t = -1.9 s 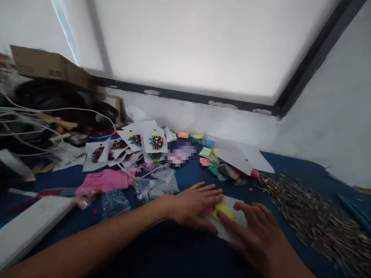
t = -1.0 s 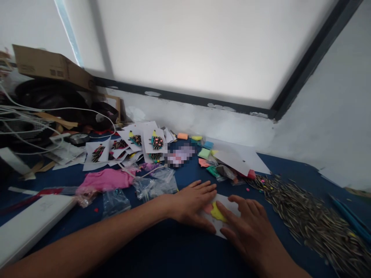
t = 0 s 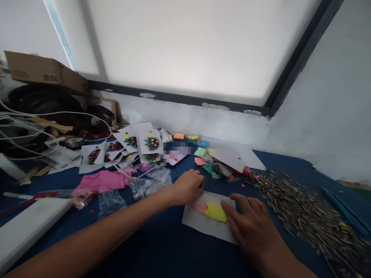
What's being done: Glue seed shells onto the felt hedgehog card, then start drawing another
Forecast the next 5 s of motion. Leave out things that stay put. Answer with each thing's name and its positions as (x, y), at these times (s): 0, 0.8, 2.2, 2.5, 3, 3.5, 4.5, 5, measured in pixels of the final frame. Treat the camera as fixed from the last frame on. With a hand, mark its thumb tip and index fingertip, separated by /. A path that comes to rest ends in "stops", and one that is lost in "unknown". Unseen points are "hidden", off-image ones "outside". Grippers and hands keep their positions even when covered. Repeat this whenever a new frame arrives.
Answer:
left hand: (200, 188)/(201, 190) (207, 186)/(207, 189) (212, 233)/(217, 196) (213, 232)/(217, 197) (212, 232)/(217, 198) (213, 234)/(216, 193) (212, 233)/(217, 198) (211, 234)/(217, 201)
right hand: (233, 213)/(222, 203) (246, 210)/(231, 203) (219, 216)/(210, 204) (218, 212)/(208, 204) (218, 211)/(209, 204) (218, 212)/(208, 202) (220, 213)/(209, 201) (223, 214)/(209, 204)

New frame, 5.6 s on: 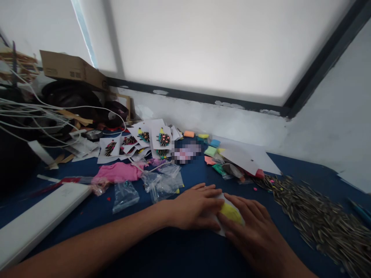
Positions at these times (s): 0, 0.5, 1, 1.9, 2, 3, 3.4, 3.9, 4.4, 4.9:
small bag of gray clay: (234, 171) (234, 171) (234, 171) (234, 171) (234, 171) (234, 171) (234, 171) (227, 169) (224, 168) (230, 162)
left hand: (220, 233)/(228, 204) (220, 233)/(227, 203) (219, 234)/(227, 201) (218, 234)/(227, 198) (218, 235)/(226, 197) (213, 175)/(220, 174) (233, 182)/(237, 168) (220, 175)/(225, 171) (218, 172)/(221, 167) (227, 171)/(228, 159)
right hand: (230, 226)/(215, 212) (236, 222)/(221, 208) (238, 222)/(228, 204) (238, 236)/(224, 223) (237, 240)/(223, 224) (247, 214)/(235, 209) (248, 214)/(236, 210) (255, 211)/(242, 206) (253, 214)/(239, 209) (255, 207)/(248, 209)

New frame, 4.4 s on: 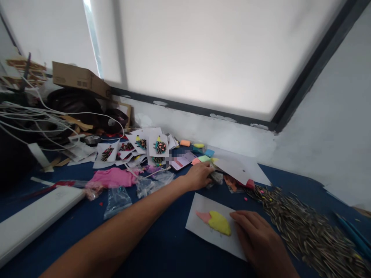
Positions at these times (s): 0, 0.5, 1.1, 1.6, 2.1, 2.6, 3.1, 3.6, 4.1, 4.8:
small bag of gray clay: (216, 177) (220, 171) (232, 201) (227, 204) (228, 207) (231, 208) (231, 209) (210, 191) (195, 177) (195, 177)
tiny gray clay piece: hidden hidden hidden hidden hidden hidden hidden (239, 207) (243, 198) (242, 203)
left hand: (210, 180)/(213, 175) (218, 179)/(220, 168) (235, 201)/(229, 196) (227, 199)/(228, 203) (233, 206)/(225, 202) (242, 206)/(236, 208) (239, 212)/(235, 210) (211, 180)/(215, 170) (247, 213)/(247, 214) (244, 203)/(240, 206)
right hand: (240, 222)/(228, 217) (241, 215)/(237, 216) (237, 198)/(234, 202) (233, 208)/(229, 203) (230, 210)/(232, 209) (240, 207)/(235, 207) (241, 212)/(240, 217) (241, 208)/(237, 209) (237, 204)/(242, 191) (247, 203)/(244, 204)

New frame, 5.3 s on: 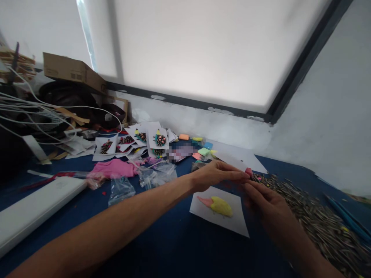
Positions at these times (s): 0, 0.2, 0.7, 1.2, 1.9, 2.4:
tiny gray clay piece: (246, 180) (245, 182) (234, 193) (231, 214) (228, 216) (227, 217)
left hand: (246, 176)/(251, 178) (251, 181)/(254, 182) (216, 189)/(215, 186) (211, 188)/(211, 188) stops
right hand: (243, 184)/(238, 188) (242, 184)/(240, 188) (234, 195)/(231, 197) (234, 214)/(236, 223) (230, 217)/(237, 228) (230, 218)/(230, 222)

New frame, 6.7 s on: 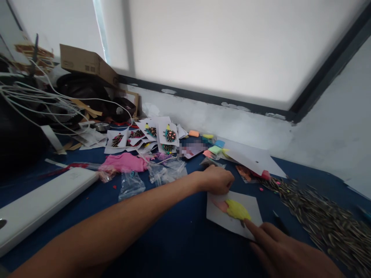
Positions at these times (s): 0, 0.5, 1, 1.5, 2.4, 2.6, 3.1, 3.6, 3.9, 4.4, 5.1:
small bag of gray clay: (210, 163) (213, 165) (215, 167) (235, 174) (240, 184) (239, 184) (239, 186) (242, 186) (242, 188) hidden hidden
left hand: (224, 189)/(224, 191) (222, 168)/(227, 169) (209, 169)/(217, 163) (235, 179)/(243, 178) (248, 182)/(244, 184) (247, 180)/(247, 185) (251, 183)/(244, 188) (253, 188)/(247, 185) (251, 191)/(248, 186) (234, 169)/(240, 165) (263, 181)/(257, 194)
right hand: (255, 240)/(239, 223) (257, 229)/(244, 221) (252, 207)/(258, 222) (242, 180)/(239, 179) (241, 190)/(240, 192) (244, 188)/(245, 192) (248, 190)/(246, 189) (252, 190)/(249, 189) (249, 192)/(249, 197) (247, 187)/(248, 190) (252, 186)/(246, 183)

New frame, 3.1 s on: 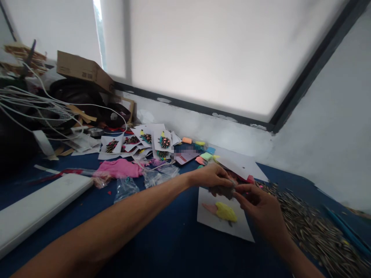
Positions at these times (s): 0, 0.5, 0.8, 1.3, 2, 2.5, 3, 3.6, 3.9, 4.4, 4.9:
small bag of gray clay: (226, 188) (228, 188) (228, 190) hidden hidden hidden (207, 170) (207, 170) (207, 170) (207, 170) hidden
tiny gray clay piece: hidden hidden (236, 191) (235, 188) (239, 188) (240, 188) (240, 184) (245, 183) (240, 181) (241, 182) (234, 182)
left hand: (236, 186)/(231, 190) (238, 190)/(233, 187) (236, 193)/(235, 188) (222, 173)/(228, 170) (245, 183)/(241, 195) (243, 186)/(228, 190) (249, 186)/(245, 200) (255, 178)/(260, 207) (248, 172)/(254, 203) (250, 189)/(252, 198) (242, 188)/(241, 182)
right hand: (234, 192)/(233, 191) (237, 192)/(235, 191) (234, 193)/(235, 199) (233, 189)/(234, 192) (237, 188)/(232, 186) (242, 188)/(242, 191) (237, 186)/(235, 187) (236, 188)/(236, 186) (237, 187)/(238, 184) (239, 188)/(240, 183) (238, 188)/(233, 185)

